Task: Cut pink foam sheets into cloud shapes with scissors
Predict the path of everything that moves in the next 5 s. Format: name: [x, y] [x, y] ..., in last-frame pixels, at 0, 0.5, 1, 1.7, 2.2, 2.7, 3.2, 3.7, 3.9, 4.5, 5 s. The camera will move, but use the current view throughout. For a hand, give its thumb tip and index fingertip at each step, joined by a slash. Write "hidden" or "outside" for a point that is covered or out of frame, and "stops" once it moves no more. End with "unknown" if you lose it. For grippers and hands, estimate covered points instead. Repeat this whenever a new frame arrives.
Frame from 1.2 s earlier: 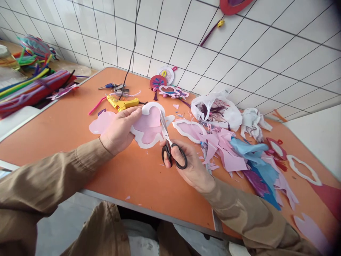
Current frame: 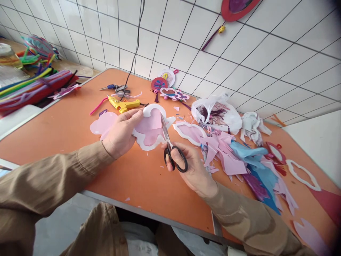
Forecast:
pink foam cutout with white border: [151, 127] [150, 126] [151, 126] [146, 120] [154, 143] [156, 151] [159, 153] [159, 149] [159, 149] [160, 152] [157, 148]
black-handled scissors: [170, 144] [171, 145] [174, 142] [182, 134] [168, 158] [159, 169] stops
left hand: [147, 110]/[151, 114] [149, 109]/[151, 114] [149, 107]/[151, 114] [143, 102]/[145, 107] [153, 119]/[154, 126] [161, 132]/[157, 136] [169, 141]/[163, 143] [165, 140]/[168, 135] [165, 141]/[169, 130] [169, 142]/[161, 142] [160, 128]/[157, 136]
right hand: [169, 147]/[163, 152] [168, 147]/[163, 151] [177, 144]/[172, 152] [170, 143]/[176, 137] [169, 155]/[169, 154] [166, 157]/[168, 156] [172, 148]/[172, 151] [173, 144]/[172, 147] [173, 144]/[172, 145] [173, 142]/[173, 146] [169, 144]/[174, 152]

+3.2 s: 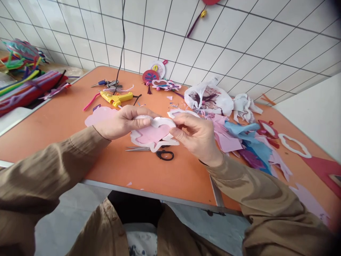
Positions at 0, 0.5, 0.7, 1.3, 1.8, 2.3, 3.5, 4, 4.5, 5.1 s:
pink foam cutout with white border: [153, 133] [154, 130] [154, 131] [155, 133] [152, 132] [152, 132] [152, 128] stops
left hand: [161, 119]/[156, 124] [158, 119]/[161, 117] [158, 120]/[161, 113] [162, 120]/[155, 125] [153, 113]/[151, 120] [153, 114]/[149, 119] [140, 97]/[147, 110] [136, 98]/[151, 111] [145, 104]/[148, 112] [141, 105]/[149, 111]

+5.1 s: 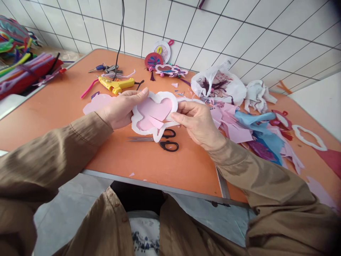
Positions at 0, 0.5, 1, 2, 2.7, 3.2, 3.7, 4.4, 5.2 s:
left hand: [143, 90]/[152, 98] [147, 91]/[153, 100] [149, 95]/[152, 102] [159, 100]/[151, 109] [160, 105]/[156, 112] [162, 103]/[157, 110] [155, 96]/[152, 104] [150, 95]/[151, 101] [148, 91]/[148, 99]
right hand: [166, 114]/[170, 116] [164, 116]/[168, 117] [164, 117]/[168, 118] [165, 118]/[168, 118] [170, 106]/[172, 117] [170, 108]/[172, 112] [177, 102]/[175, 120] [165, 114]/[169, 116] [169, 107]/[169, 114]

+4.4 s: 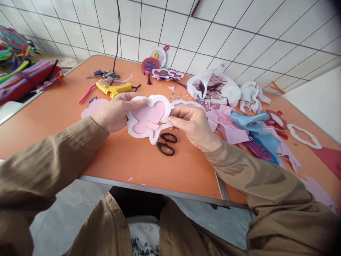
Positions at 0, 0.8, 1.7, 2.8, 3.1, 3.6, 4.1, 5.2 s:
pink foam cutout with white border: [149, 118] [147, 115] [137, 104] [135, 102] [137, 103] [138, 105] stops
black-handled scissors: [160, 141] [160, 141] [161, 141] [168, 108] [166, 109] [166, 108] [162, 111] [163, 114]
left hand: [147, 99]/[148, 105] [144, 96]/[145, 103] [131, 87]/[132, 91] [129, 86]/[129, 95] [131, 87]/[131, 96] [133, 88]/[133, 97] [133, 87]/[133, 98] [132, 89]/[133, 99]
right hand: [162, 117]/[166, 119] [166, 111]/[166, 117] [173, 147]/[162, 144] [179, 107]/[165, 127] [174, 110]/[163, 128] [169, 108]/[160, 124] [160, 116]/[159, 125] [157, 123]/[159, 127]

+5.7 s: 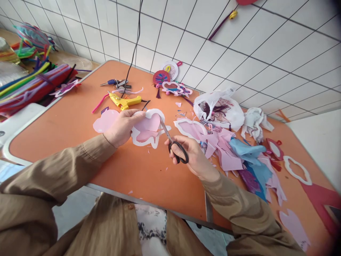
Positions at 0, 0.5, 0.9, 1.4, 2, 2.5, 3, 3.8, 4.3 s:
pink foam cutout with white border: [148, 128] [147, 129] [146, 131] [146, 133] [145, 134] [143, 136] [142, 139] [150, 139] [152, 141]
black-handled scissors: [172, 142] [174, 143] [178, 145] [179, 147] [181, 149] [181, 152] [181, 154] [199, 158] [195, 159]
left hand: [147, 113]/[144, 121] [149, 112]/[144, 119] [148, 114]/[143, 121] [149, 117]/[144, 123] [149, 116]/[145, 123] [149, 122]/[146, 127] [148, 125]/[145, 130] [164, 125]/[159, 129] [163, 128]/[160, 133]
right hand: [166, 144]/[167, 146] [167, 150]/[169, 148] [171, 154]/[173, 151] [171, 155]/[177, 156] [175, 160]/[178, 155] [177, 164]/[178, 159] [176, 167]/[177, 162] [192, 164]/[199, 169] [185, 168]/[203, 174]

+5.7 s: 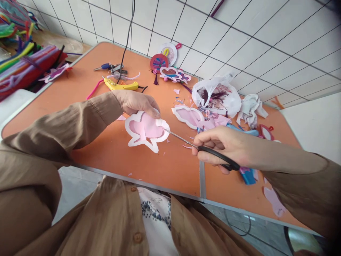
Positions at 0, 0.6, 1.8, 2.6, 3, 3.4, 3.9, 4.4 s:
pink foam cutout with white border: [147, 129] [146, 130] [145, 130] [142, 132] [142, 133] [142, 133] [140, 132] [139, 132]
black-handled scissors: [197, 147] [198, 145] [193, 150] [188, 146] [186, 148] [186, 148] [182, 150] [180, 149]
left hand: [162, 120]/[157, 121] [164, 125]/[157, 126] [162, 122]/[156, 127] [161, 130]/[155, 129] [163, 132]/[155, 129] [162, 132]/[156, 129] [160, 130]/[153, 131] [157, 131]/[152, 131]
right hand: [189, 161]/[200, 159] [188, 155]/[203, 154] [181, 159]/[196, 163] [179, 159]/[193, 159] [174, 160]/[197, 161] [173, 160]/[200, 163] [171, 164]/[203, 165] [165, 162]/[202, 162]

